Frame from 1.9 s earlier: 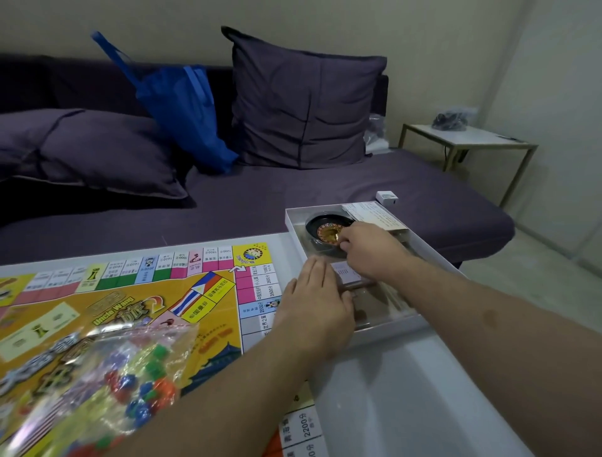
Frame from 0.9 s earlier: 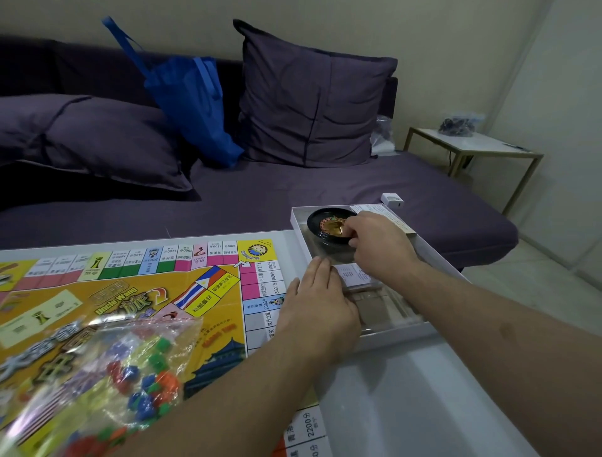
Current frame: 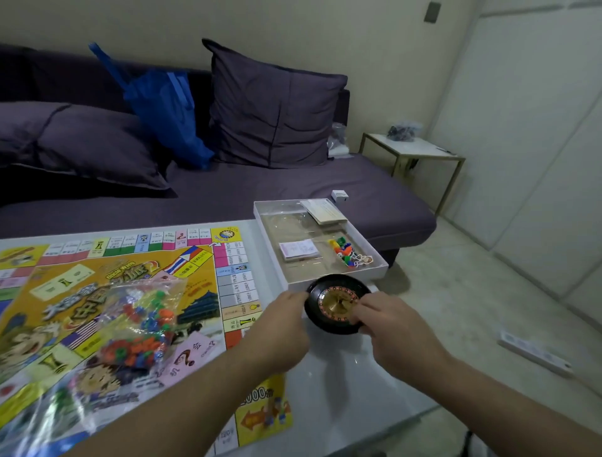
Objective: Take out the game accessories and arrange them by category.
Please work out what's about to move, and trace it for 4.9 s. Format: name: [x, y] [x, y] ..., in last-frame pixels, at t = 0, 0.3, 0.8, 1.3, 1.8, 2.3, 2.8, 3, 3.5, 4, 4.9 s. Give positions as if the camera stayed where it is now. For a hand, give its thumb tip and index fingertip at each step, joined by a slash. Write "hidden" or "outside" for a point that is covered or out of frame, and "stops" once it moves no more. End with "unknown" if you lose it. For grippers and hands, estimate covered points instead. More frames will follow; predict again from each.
black toy roulette wheel: [338, 303] [343, 317] stops
bunch of cartoon character tokens: [351, 253] [351, 253] [351, 253] [334, 245] [346, 241] [326, 221] [242, 305] [253, 310] [272, 318] stops
handful of colored pawns and dice: hidden hidden hidden hidden hidden hidden [348, 262] [348, 262] hidden hidden [259, 291]
left hand: [299, 325]/[317, 288] [310, 322]/[331, 298] [312, 271]/[314, 262] [307, 276]/[311, 273] [307, 276]/[311, 273] [268, 258]/[276, 243] [225, 258]/[237, 249] [238, 251]/[251, 243] [304, 266]/[299, 269] [295, 269]/[300, 274] [239, 280]/[249, 272]
right hand: [366, 336]/[357, 330] [373, 351]/[362, 344] [363, 260]/[354, 246] [325, 246]/[326, 245] [339, 238]/[351, 252] [317, 220]/[329, 235] [229, 302]/[240, 299] [253, 274]/[255, 284] [338, 251]/[348, 266] [342, 229]/[355, 254] [255, 288]/[263, 296]

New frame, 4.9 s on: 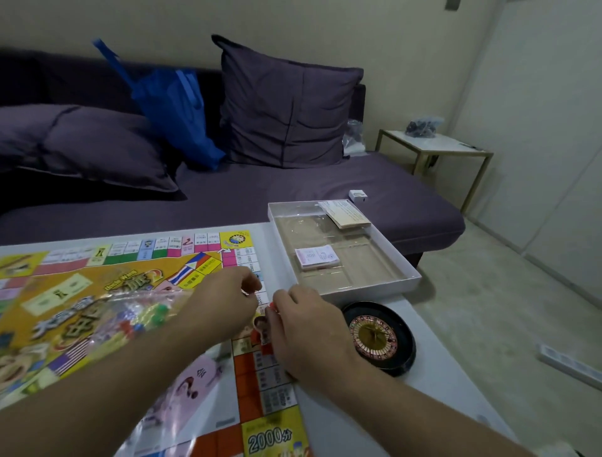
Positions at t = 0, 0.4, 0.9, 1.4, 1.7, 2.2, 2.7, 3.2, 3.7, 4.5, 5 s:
handful of colored pawns and dice: [274, 307] [278, 350] stops
stack of white and pink cards: [317, 256] [317, 255] [315, 260] [318, 244] [298, 234] [302, 263] [302, 263] [299, 258] [292, 245] [302, 256] [294, 256]
gold card: hidden hidden hidden hidden [323, 259] [317, 257] [314, 255] [319, 238] [301, 236] [307, 244] [297, 240]
gold card: hidden hidden hidden hidden hidden hidden hidden [326, 259] [322, 255] [317, 249] [320, 240]
left hand: [250, 293]/[261, 283] [306, 273]/[311, 269] [312, 278]/[308, 280] [313, 278]/[310, 280] [301, 225]/[299, 236] [287, 258]/[285, 261] [285, 258]/[283, 259] [282, 259]/[284, 256] [280, 250]/[294, 246] [292, 258]/[287, 251] [285, 264]/[288, 254]
right hand: [269, 305]/[278, 313] [337, 259]/[323, 239] [321, 261]/[312, 251] [329, 243]/[316, 238] [312, 243]/[293, 234] [315, 258]/[311, 252] [309, 267]/[314, 251] [325, 239]/[319, 237] [309, 248]/[296, 250] [310, 260]/[316, 258] [322, 236]/[319, 234]

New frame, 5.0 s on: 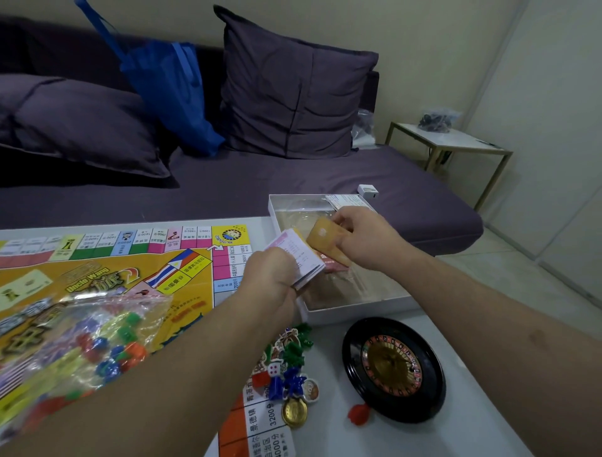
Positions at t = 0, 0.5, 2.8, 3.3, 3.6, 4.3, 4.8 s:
stack of white and pink cards: [297, 257] [302, 250] [300, 261] [294, 258] [223, 281] outside outside
gold card: [302, 239] hidden [317, 252] [307, 251] [242, 267] outside hidden
gold card: [329, 240] [320, 268] [319, 279] [304, 285] [239, 313] outside hidden
dark red cards: [333, 265] hidden [334, 241] [335, 242] [271, 262] outside outside
left hand: [286, 268]/[291, 256] [300, 261]/[307, 251] [294, 266]/[294, 261] [288, 261]/[292, 253] [228, 246]/[253, 258] outside outside
right hand: [332, 236]/[328, 233] [316, 255]/[295, 258] [338, 252]/[331, 241] [340, 250]/[331, 243] [279, 272]/[268, 262] [18, 400]/outside outside

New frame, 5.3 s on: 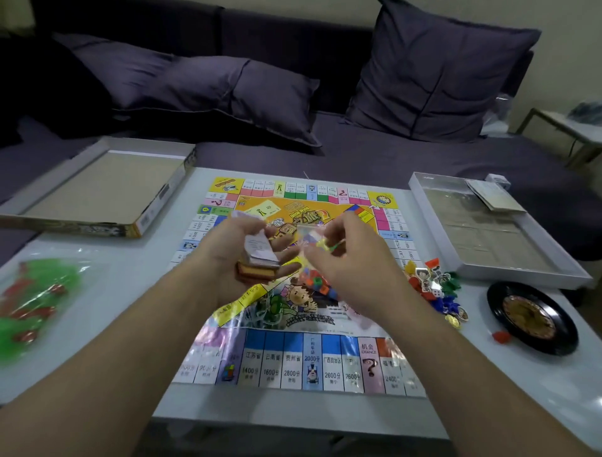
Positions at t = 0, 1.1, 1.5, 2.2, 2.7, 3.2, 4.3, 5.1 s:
stack of white and pink cards: [257, 249] [270, 266] [258, 295] stops
illustrated instruction sheet: [495, 196] [495, 196] [495, 196] [495, 196] [494, 195] [487, 196] [305, 230] [247, 239]
left hand: [271, 228]/[280, 233] [262, 262]/[273, 273] [241, 225]/[238, 221] [413, 236]/[425, 231] [474, 244]/[472, 240] [478, 243]/[469, 242] [241, 221]/[235, 216] [137, 184]/[173, 226]
right hand: [303, 243]/[319, 237] [256, 296]/[269, 265] [252, 315]/[261, 291] [437, 242]/[429, 236] [502, 214]/[516, 204] [518, 205]/[512, 203] [373, 133]/[387, 143] [338, 205]/[348, 209]

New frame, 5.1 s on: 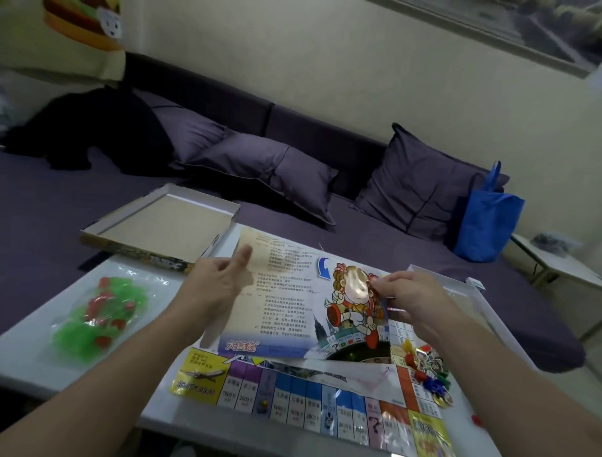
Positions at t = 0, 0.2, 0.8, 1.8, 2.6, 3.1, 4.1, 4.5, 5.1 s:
illustrated instruction sheet: [306, 297] [308, 289] [327, 299] [201, 228] [156, 238] stops
clear bag of multicolored plastic pieces: [344, 318] [344, 318] [344, 318] [344, 318] [344, 318] [340, 314] [326, 315] [328, 316] [339, 327]
left hand: [255, 248]/[259, 277] [231, 233]/[235, 279] [229, 215]/[261, 240] [178, 222]/[181, 204] [246, 259]/[254, 249] [315, 310]/[326, 311] [333, 309]/[327, 319] [334, 314]/[343, 298] [350, 320]/[348, 311]
right hand: [370, 285]/[375, 290] [379, 279]/[377, 283] [405, 267]/[380, 264] [238, 225]/[239, 223] [281, 253]/[278, 258] [343, 333]/[343, 335] [353, 319]/[351, 314] [380, 317]/[387, 299] [399, 324]/[399, 327]

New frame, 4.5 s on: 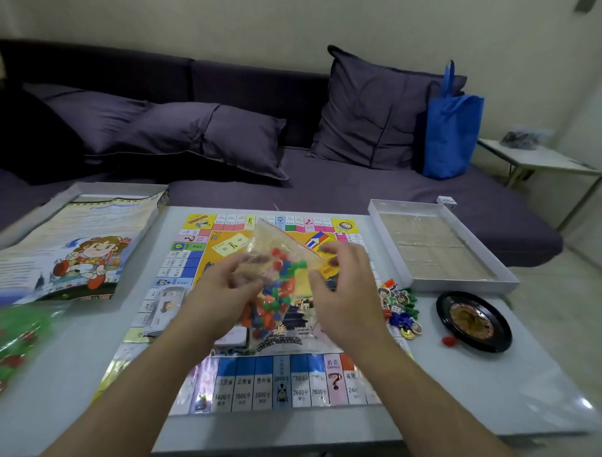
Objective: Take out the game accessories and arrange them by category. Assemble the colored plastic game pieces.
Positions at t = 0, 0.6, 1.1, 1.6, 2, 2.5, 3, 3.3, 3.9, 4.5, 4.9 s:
clear bag of multicolored plastic pieces: [277, 280] [294, 287] [316, 276] [310, 295] [308, 284] [327, 280] [301, 263] [289, 264] [287, 259] [293, 252] [295, 253]
left hand: [261, 280]/[269, 260] [282, 282]/[279, 272] [315, 254]/[318, 272] [299, 273]/[299, 285] [289, 272]/[286, 282] [310, 267]/[297, 283] [295, 248]/[285, 240] [291, 253]/[276, 225] [290, 252]/[280, 216] [298, 270]/[295, 218] [293, 266]/[291, 212]
right hand: [310, 269]/[316, 247] [339, 270]/[337, 275] [319, 272]/[319, 281] [311, 283]/[317, 292] [328, 268]/[342, 266] [357, 263]/[342, 254] [344, 274]/[332, 260] [339, 304]/[324, 296] [337, 304]/[325, 286] [302, 270]/[286, 242] [305, 269]/[286, 239]

